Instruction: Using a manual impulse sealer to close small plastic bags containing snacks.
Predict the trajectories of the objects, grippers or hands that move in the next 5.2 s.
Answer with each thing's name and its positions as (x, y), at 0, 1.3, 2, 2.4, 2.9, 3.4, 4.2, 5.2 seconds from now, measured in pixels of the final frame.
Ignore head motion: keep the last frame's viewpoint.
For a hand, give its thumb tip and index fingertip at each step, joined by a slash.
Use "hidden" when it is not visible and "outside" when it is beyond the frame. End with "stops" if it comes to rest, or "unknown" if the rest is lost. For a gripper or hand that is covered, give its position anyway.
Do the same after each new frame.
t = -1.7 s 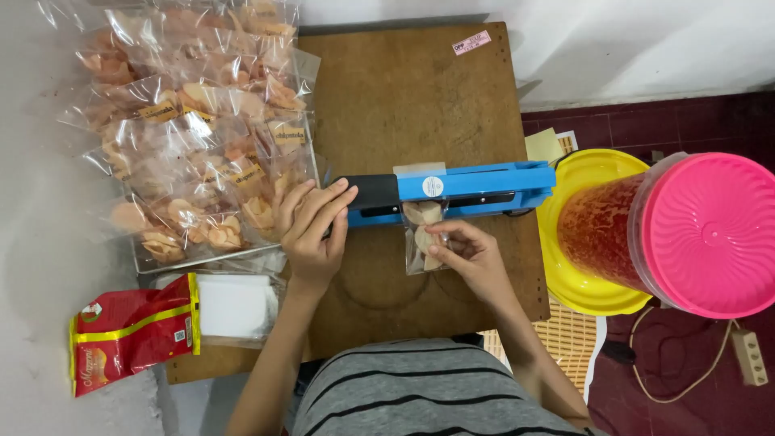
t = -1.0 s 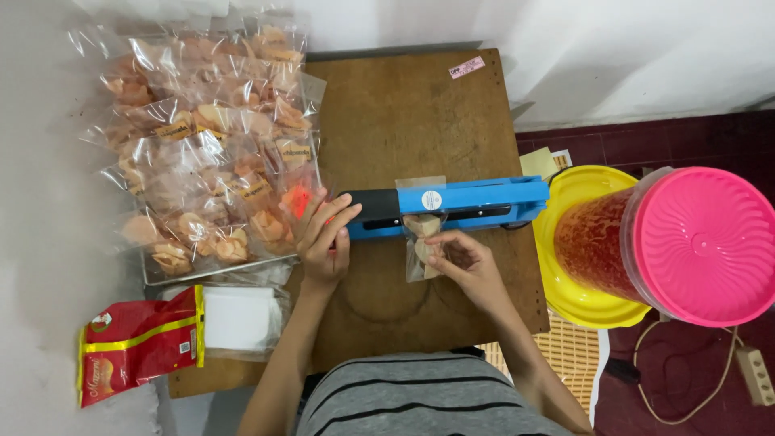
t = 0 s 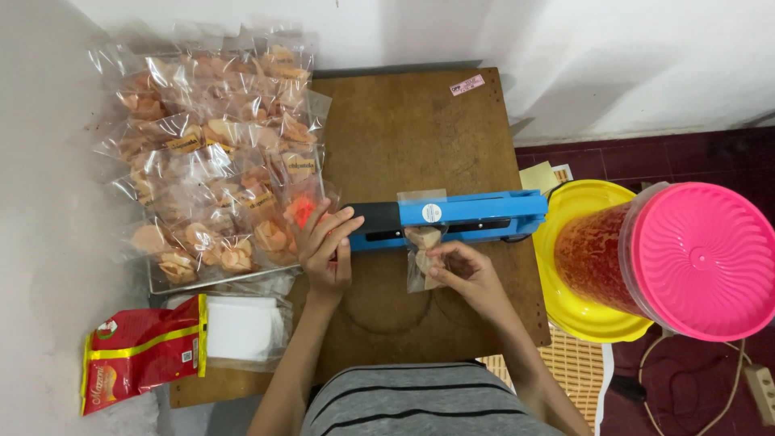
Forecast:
blue impulse sealer with black handle: (438, 219) (443, 230) (431, 249) stops
small clear bag of crackers: (425, 245) (428, 261) (360, 285) (325, 309) (330, 324) (322, 319) (324, 344) (388, 276)
left hand: (342, 233)/(362, 219) (351, 250)/(365, 211) (344, 314)/(305, 259) (336, 333)/(298, 284) (341, 353)/(301, 295) (330, 348)/(296, 296) (333, 368)/(308, 315) (379, 287)/(391, 232)
right hand: (427, 270)/(426, 250) (433, 275)/(434, 254) (374, 326)/(374, 318) (349, 346)/(345, 350) (354, 344)/(347, 341) (341, 327)/(346, 287) (342, 323)/(342, 315) (417, 266)/(432, 242)

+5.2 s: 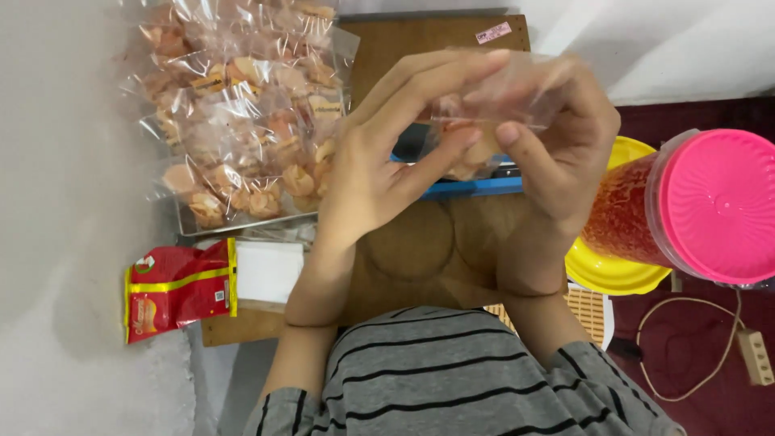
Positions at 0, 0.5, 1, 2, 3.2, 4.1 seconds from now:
small clear bag of crackers: (475, 131) (477, 105) (482, 109) (474, 109) (472, 108) (470, 94)
left hand: (476, 127)/(493, 66) (463, 91)/(490, 77) (467, 89)/(488, 78) (451, 93)/(468, 54) (458, 91)/outside (453, 75)/(429, 9)
right hand: (504, 120)/(513, 106) (486, 98)/(497, 89) (492, 103)/(500, 93) (518, 89)/(519, 91) (512, 82)/(522, 89) (512, 71)/(518, 78)

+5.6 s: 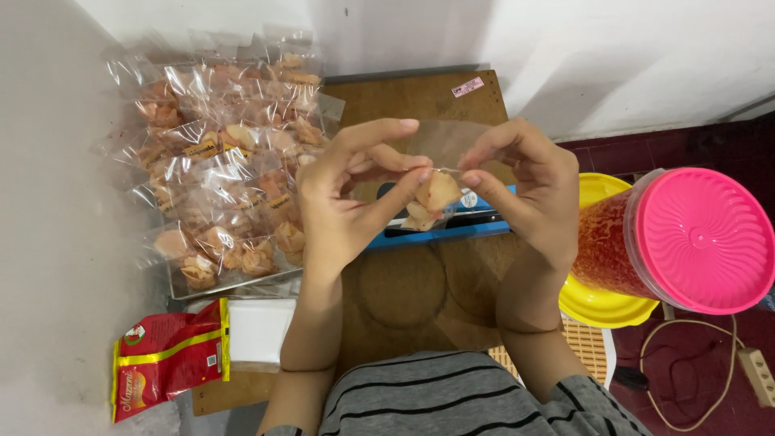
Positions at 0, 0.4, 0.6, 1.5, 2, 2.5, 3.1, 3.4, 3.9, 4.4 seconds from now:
small clear bag of crackers: (436, 188) (437, 187) (442, 196) (442, 198) (446, 207) (446, 201) (438, 188) (438, 189) (436, 188) (357, 230)
left hand: (430, 172)/(407, 127) (432, 170)/(404, 116) (433, 184)/(453, 188) (462, 193)/(472, 155) (467, 207)/(478, 159) (463, 190)/(471, 148) (435, 173)/(421, 110) (430, 172)/(409, 120) (428, 173)/(413, 121) (366, 245)/(335, 189)
right hand: (461, 171)/(475, 163) (457, 169)/(467, 169) (461, 168)/(468, 171) (448, 180)/(455, 172) (442, 194)/(445, 182) (459, 183)/(459, 180) (473, 172)/(477, 168) (475, 169)/(481, 164) (467, 164)/(478, 167) (381, 246)/(390, 234)

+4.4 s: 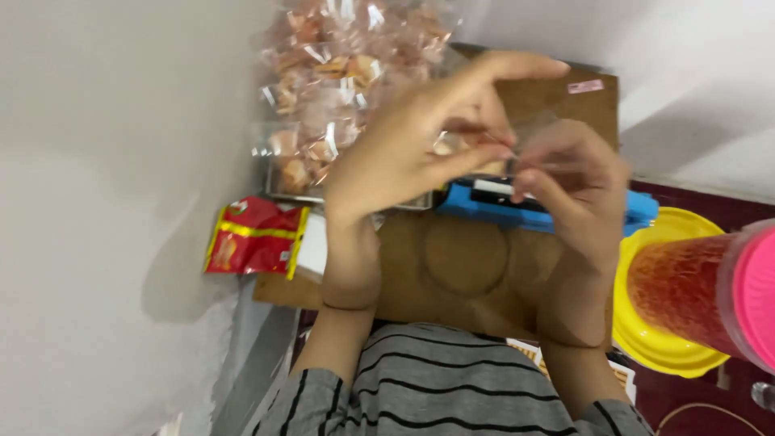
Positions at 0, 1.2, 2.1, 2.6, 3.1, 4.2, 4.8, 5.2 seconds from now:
small clear bag of crackers: (490, 155) (308, 165) stops
small clear bag of crackers: (381, 170) (381, 170) (422, 170) (473, 204) (488, 223) (500, 222) (510, 237) (507, 240)
left hand: (516, 157)/(545, 73) (308, 134)/(285, 103) (435, 186)/(419, 139) (493, 192)/(491, 182) (497, 207)/(495, 213) (549, 200)/(548, 236) (576, 256)/(583, 199) (574, 264)/(583, 202)
right hand: (520, 169)/(528, 162) (391, 137)/(379, 84) (418, 200)/(452, 108) (516, 210)/(542, 158) (553, 217)/(554, 202) (580, 211)/(577, 220) (591, 215)/(591, 208) (560, 233)/(571, 221)

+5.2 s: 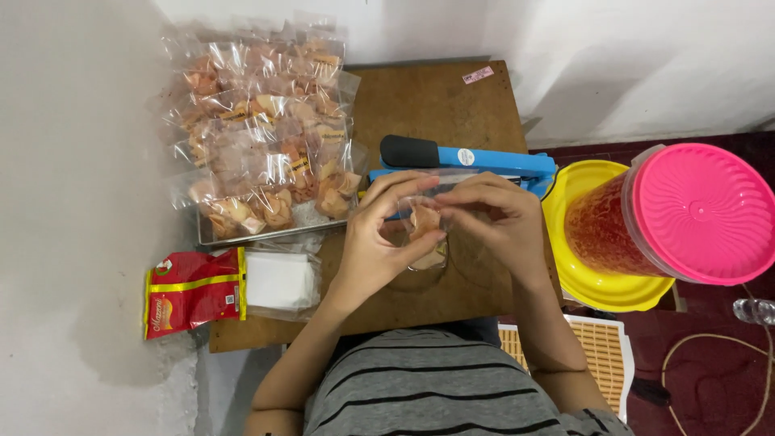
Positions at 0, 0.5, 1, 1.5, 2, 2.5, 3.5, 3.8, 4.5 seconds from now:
small clear bag of crackers: (425, 230) (426, 235) (376, 244) (397, 235) (442, 214) (445, 203) stops
left hand: (446, 234)/(434, 178) (441, 224)/(433, 178) (376, 231)/(352, 186) (393, 214)/(370, 183) (379, 163)/(384, 139) (389, 155)/(400, 135) (381, 169)/(390, 149) (380, 173)/(387, 153) (375, 173)/(385, 155)
right hand: (439, 211)/(442, 197) (430, 247)/(428, 192) (376, 264)/(366, 211) (397, 250)/(394, 207) (444, 224)/(444, 195) (445, 213)/(443, 191) stops

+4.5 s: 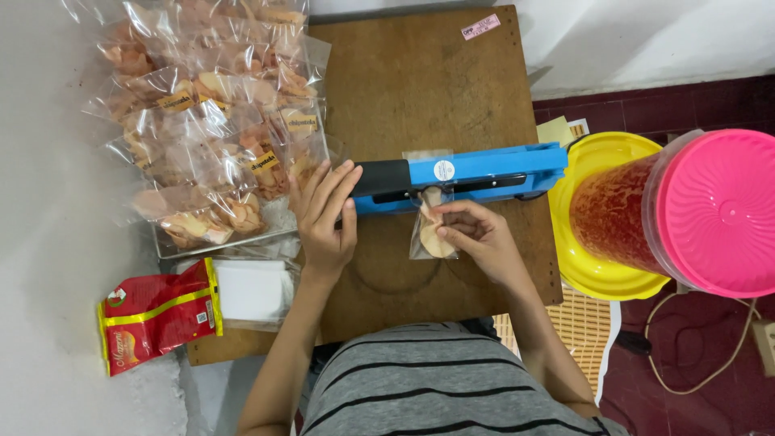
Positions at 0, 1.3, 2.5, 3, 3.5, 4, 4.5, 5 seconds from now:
small clear bag of crackers: (434, 218) (433, 219) (432, 220) (434, 222) (410, 239) (356, 273) (344, 288) (360, 296)
left hand: (350, 195)/(361, 170) (345, 190)/(361, 170) (346, 191)/(361, 172) (359, 185)/(376, 161) (313, 211)/(316, 171) (325, 263)/(291, 237) (325, 279)/(290, 258) (345, 302)/(325, 275)
right hand: (435, 230)/(433, 204) (443, 228)/(430, 205) (443, 230)/(431, 208) (437, 239)/(436, 205) (416, 261)/(409, 231) (372, 300)/(357, 284) (374, 279)/(379, 244) (391, 268)/(393, 268)

